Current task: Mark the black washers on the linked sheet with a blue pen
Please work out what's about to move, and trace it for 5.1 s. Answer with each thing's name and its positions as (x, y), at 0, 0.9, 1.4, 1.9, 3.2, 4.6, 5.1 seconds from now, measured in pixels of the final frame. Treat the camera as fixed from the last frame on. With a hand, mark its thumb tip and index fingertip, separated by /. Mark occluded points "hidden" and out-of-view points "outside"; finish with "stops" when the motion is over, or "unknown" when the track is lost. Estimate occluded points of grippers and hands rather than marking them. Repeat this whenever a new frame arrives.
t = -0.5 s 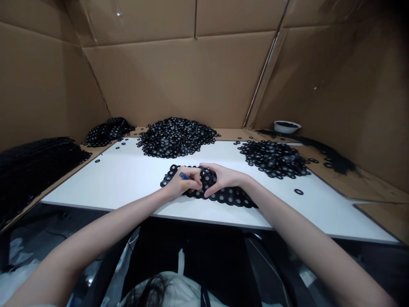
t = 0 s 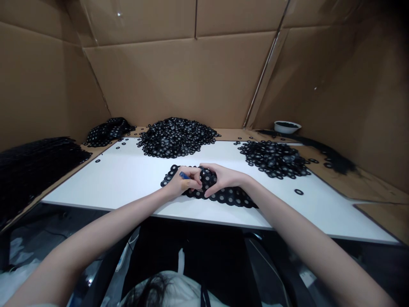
left hand: (200, 186)/(198, 186) (201, 188)/(198, 189) (202, 190)/(200, 191) (204, 191)/(201, 192) (197, 172)/(195, 176) (199, 176)/(198, 178) (200, 176)/(198, 178)
right hand: (206, 197)/(195, 171) (206, 197)/(195, 171) (206, 198)/(194, 170) (207, 197)/(195, 168) (203, 174)/(204, 176) stops

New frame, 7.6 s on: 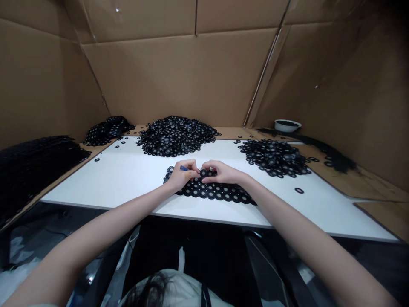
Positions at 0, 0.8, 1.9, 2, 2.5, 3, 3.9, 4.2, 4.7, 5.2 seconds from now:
right hand: (201, 182)/(203, 177) (201, 182)/(203, 177) (203, 182)/(203, 179) (203, 183)/(204, 179) (203, 188)/(203, 178) stops

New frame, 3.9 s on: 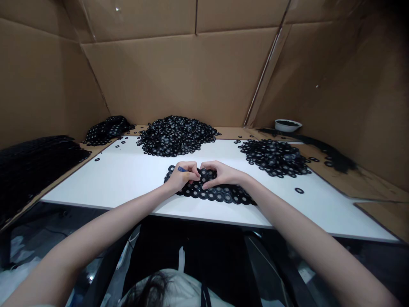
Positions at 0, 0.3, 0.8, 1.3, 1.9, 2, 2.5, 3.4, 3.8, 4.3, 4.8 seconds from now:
blue pen: (183, 170) (182, 170) (181, 170) (184, 172) (185, 175) (185, 175) (189, 183) (190, 180) (191, 182) (187, 173) (187, 175)
left hand: (200, 177)/(196, 178) (200, 178)/(196, 178) (199, 179)/(195, 179) (201, 181)/(197, 181) (200, 182)/(197, 184) (199, 183)/(197, 185) (198, 185)/(197, 191) (200, 187)/(198, 192) (199, 189)/(197, 194) (203, 182)/(202, 180) (200, 185)/(198, 186)

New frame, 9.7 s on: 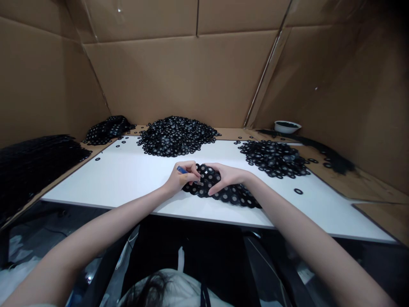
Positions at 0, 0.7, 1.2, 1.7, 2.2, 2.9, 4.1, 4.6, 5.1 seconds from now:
blue pen: (183, 171) (183, 167) (184, 168) (187, 171) (188, 172) stops
right hand: (210, 194)/(195, 172) (207, 177)/(205, 176) (202, 182)/(200, 177) (201, 179)/(202, 178) (201, 179)/(205, 178) (203, 179)/(205, 179) stops

